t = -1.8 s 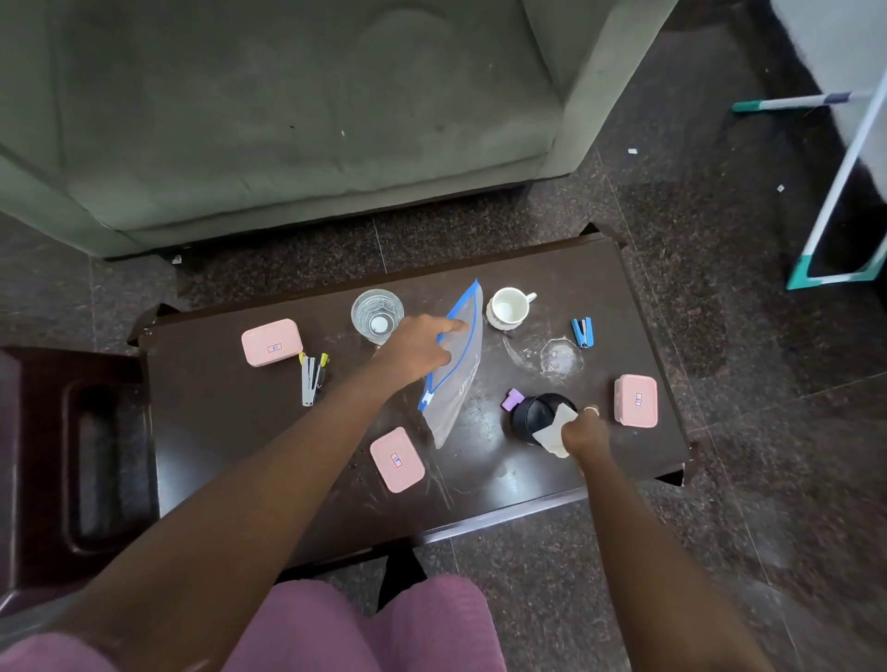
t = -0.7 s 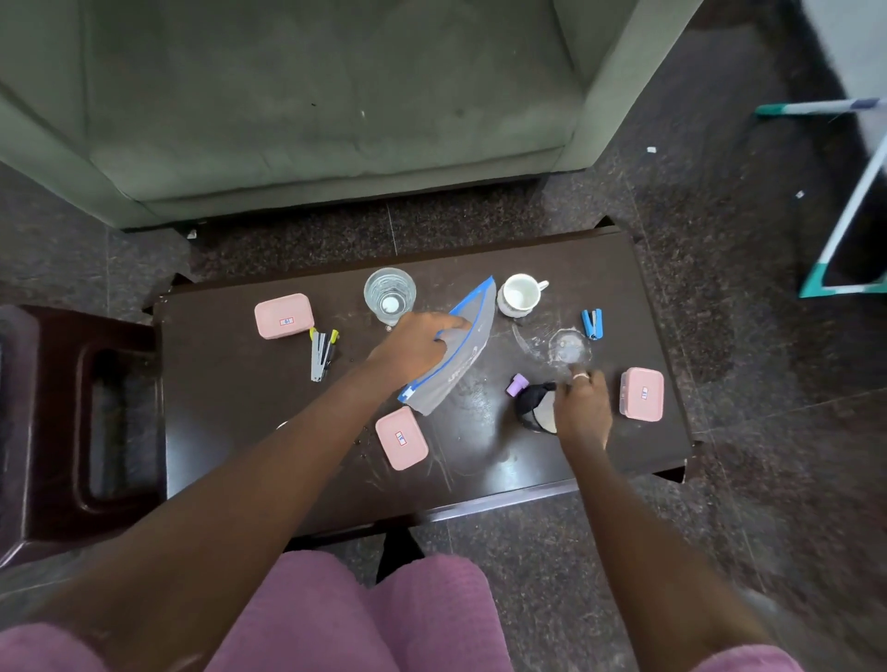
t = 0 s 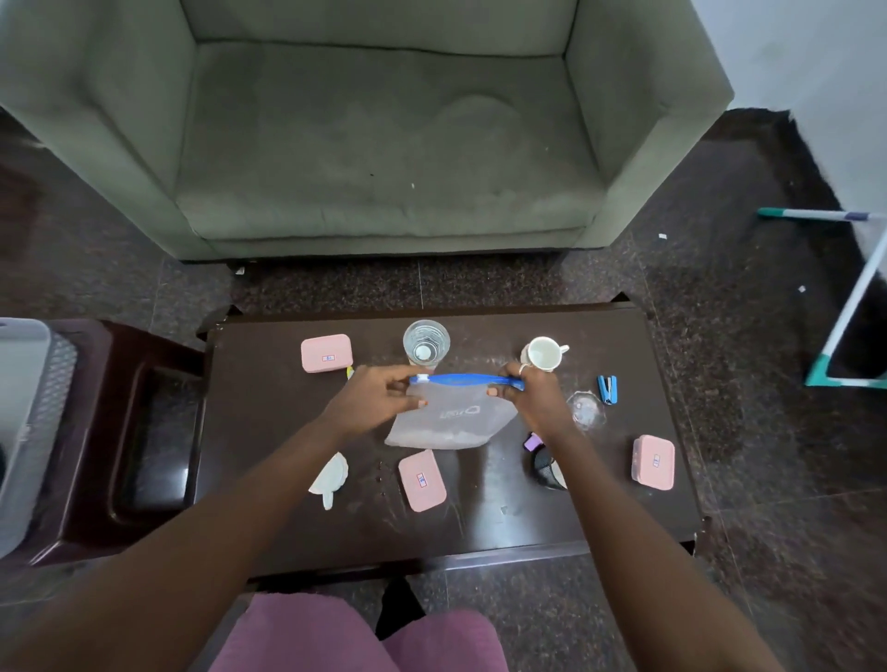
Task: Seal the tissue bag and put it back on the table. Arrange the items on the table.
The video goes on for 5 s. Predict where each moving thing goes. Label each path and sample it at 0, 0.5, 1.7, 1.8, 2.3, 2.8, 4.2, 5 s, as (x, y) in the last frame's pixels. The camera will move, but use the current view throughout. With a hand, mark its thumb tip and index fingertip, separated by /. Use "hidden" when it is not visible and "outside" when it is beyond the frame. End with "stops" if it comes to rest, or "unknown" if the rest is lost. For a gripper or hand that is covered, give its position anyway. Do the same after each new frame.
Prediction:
translucent zip bag of tissues: (452, 413) (431, 380) (411, 352) (410, 352) (402, 367) (358, 386) (274, 423) (278, 422)
left hand: (426, 400)/(430, 372) (396, 342)/(399, 340) (343, 315)/(353, 316) (341, 299)/(350, 300) (357, 367)/(340, 312) (312, 387)/(305, 348) (262, 441)/(262, 412) (474, 425)/(473, 388)
right hand: (486, 391)/(501, 386) (457, 378)/(474, 370) (485, 352)/(487, 327) (470, 370)/(475, 338) (446, 360)/(443, 351) (414, 368)/(413, 345) (322, 434)/(323, 411) (533, 441)/(583, 422)

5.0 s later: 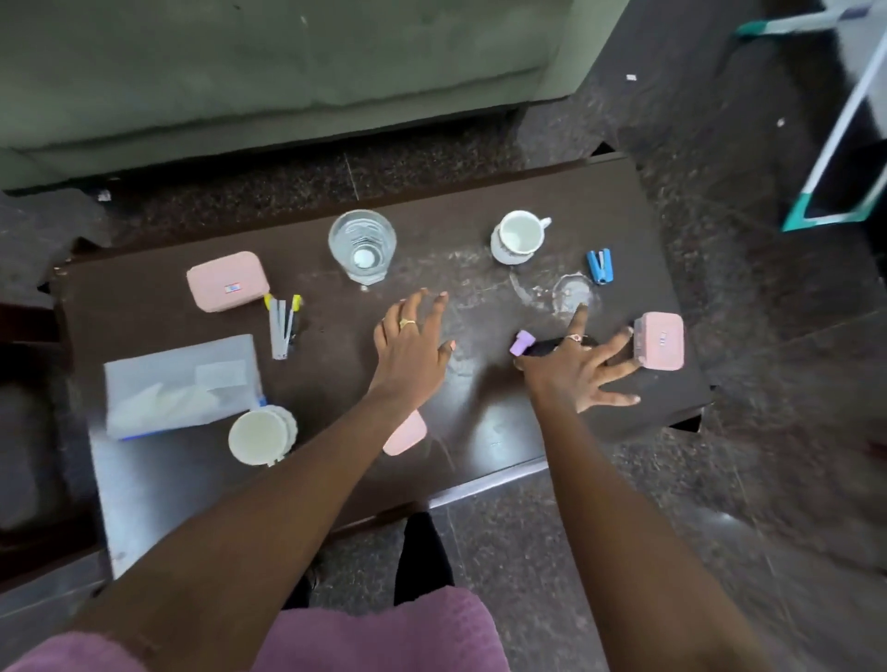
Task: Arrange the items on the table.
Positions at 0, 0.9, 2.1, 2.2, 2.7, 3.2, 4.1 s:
folded white tissue: hidden (442, 242) (433, 223) stops
black mesh container: (554, 349) (444, 241) (425, 231) stops
small purple bottle: (523, 342) (523, 342) (523, 342) (523, 342) (563, 387) (518, 327) (517, 330)
left hand: (448, 340)/(437, 293) (395, 272)/(334, 199) (387, 261)/(338, 200) (400, 278)/(365, 218) (406, 359)/(379, 313) (427, 346)/(401, 303) (287, 328)/(244, 294)
right hand: (524, 346)/(582, 311) (431, 270)/(440, 206) (461, 287)/(496, 242) (480, 310)/(510, 277) (555, 401)/(560, 378) (512, 337)/(513, 328) (518, 256)/(507, 222)

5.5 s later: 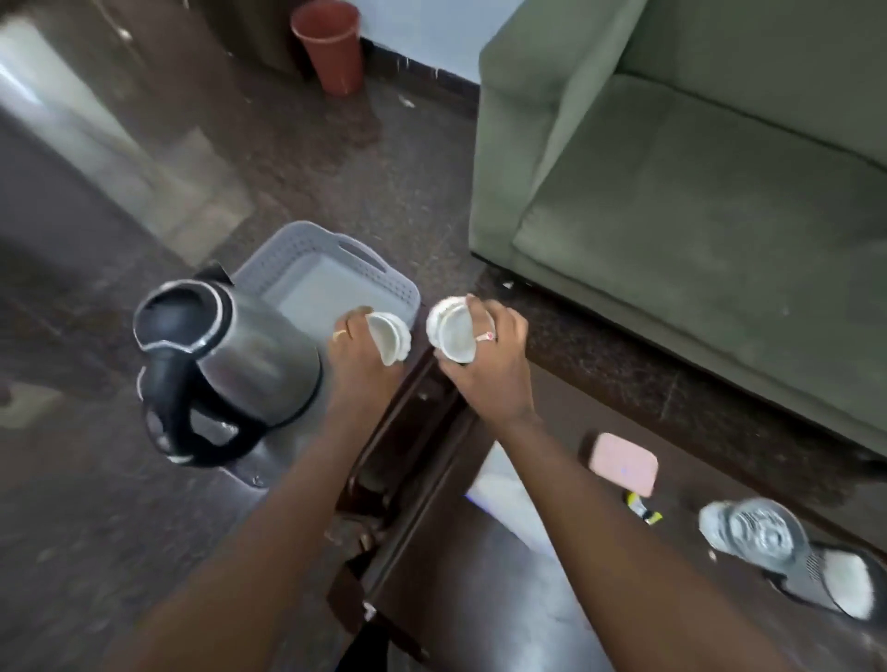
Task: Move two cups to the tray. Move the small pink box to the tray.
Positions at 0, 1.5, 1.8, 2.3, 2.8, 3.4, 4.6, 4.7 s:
white cup: (453, 330) (331, 271) (318, 265) stops
white cup: (387, 338) (277, 272) (270, 276) (277, 283) stops
small pink box: (622, 463) (622, 463) (622, 463) (622, 463) (622, 463) (625, 461) (335, 309) (328, 304)
small pink box: outside outside outside outside outside outside (363, 281) (358, 284)
left hand: (401, 357)/(368, 315) (293, 292)/(255, 263) (312, 295)/(272, 273) (365, 357)/(367, 315) (606, 535)/(622, 495) (601, 481)/(619, 429) (337, 338)/(312, 308) (328, 328)/(300, 303)
right hand: (441, 351)/(472, 300) (332, 291)/(350, 256) (328, 284)/(338, 244) (413, 339)/(414, 323) (627, 584)/(648, 566) outside/(675, 632) (352, 306)/(375, 265) (346, 308)/(370, 268)

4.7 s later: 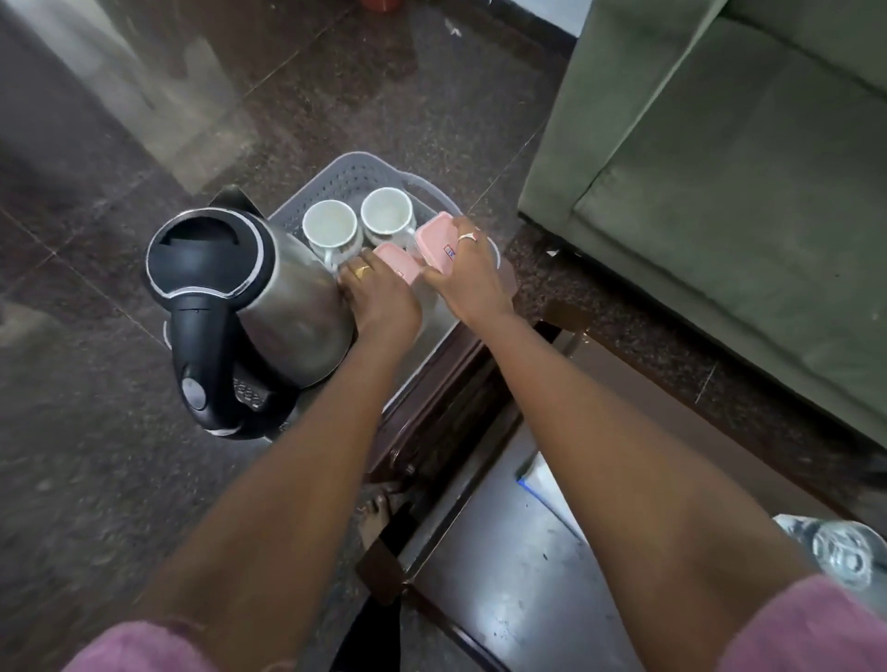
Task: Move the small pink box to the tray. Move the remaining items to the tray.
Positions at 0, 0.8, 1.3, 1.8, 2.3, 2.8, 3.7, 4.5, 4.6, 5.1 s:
small pink box: (396, 262) (369, 267) hidden hidden hidden hidden (374, 270) stops
small pink box: (438, 241) (436, 253) (446, 260) stops
small pink box: outside outside outside outside outside outside (685, 492) (396, 317) (390, 323) (400, 330)
grey and yellow stapler: (698, 525) (698, 525) (698, 525) (698, 525) (698, 525) (698, 525) (629, 401) (391, 367) (388, 377) (326, 419)
left hand: (393, 291)/(361, 257) (406, 280)/(386, 241) (745, 585)/(761, 565) outside outside (764, 620)/(766, 571) (625, 419)/(613, 385) (394, 370)/(363, 337) (385, 380)/(361, 356) (366, 377)/(363, 366)
right hand: (421, 270)/(451, 223) (450, 266)/(461, 241) (695, 589)/(706, 581) outside outside outside (679, 535)/(702, 471) (417, 327)/(386, 282) (417, 321)/(380, 291) (411, 305)/(399, 296)

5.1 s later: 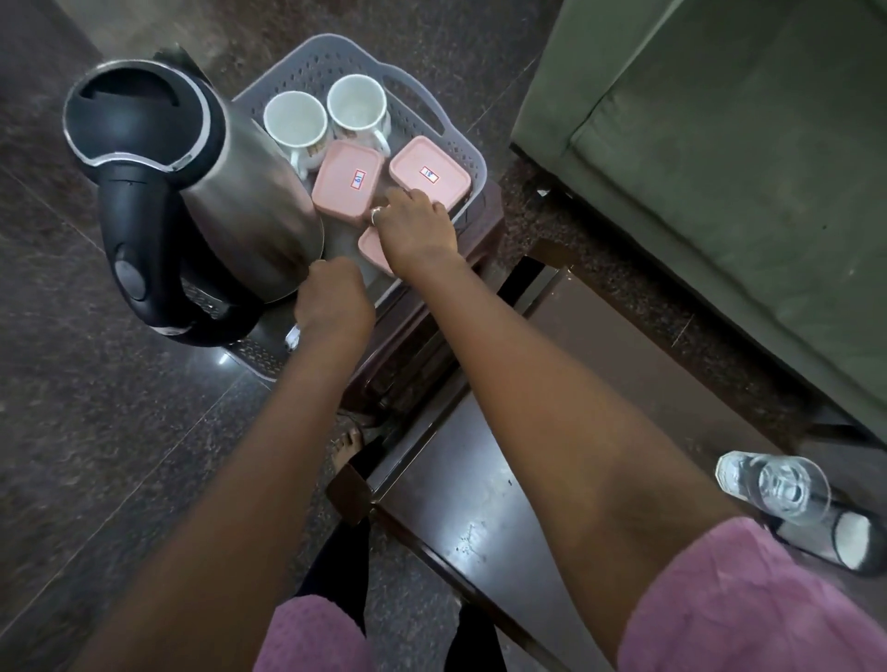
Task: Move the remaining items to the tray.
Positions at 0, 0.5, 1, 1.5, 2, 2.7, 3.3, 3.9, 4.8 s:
translucent zip bag of tissues: (539, 423) (539, 423) (539, 423) (539, 423) (539, 423) (539, 423) (539, 423) (539, 423) (558, 405)
small pink box: (377, 248) (402, 233) stops
grey and yellow stapler: (294, 335) (331, 320) stops
small blue stapler: outside outside outside outside outside (598, 431) (353, 274) stops
small purple bottle: outside outside outside outside outside (582, 423) (315, 298) (284, 318) (284, 318)
left hand: (338, 294)/(335, 284) (555, 380)/(564, 344) (762, 622)/(768, 597) outside outside/(789, 660) (579, 427)/(583, 406) (308, 295)/(300, 307) (479, 359)/(489, 330) (520, 383)/(505, 366)
right hand: (390, 221)/(378, 212) (572, 386)/(571, 368) (773, 633)/(774, 623) outside outside (600, 451)/(606, 422) (366, 279)/(360, 261) (527, 384)/(535, 370) (604, 447)/(605, 440)

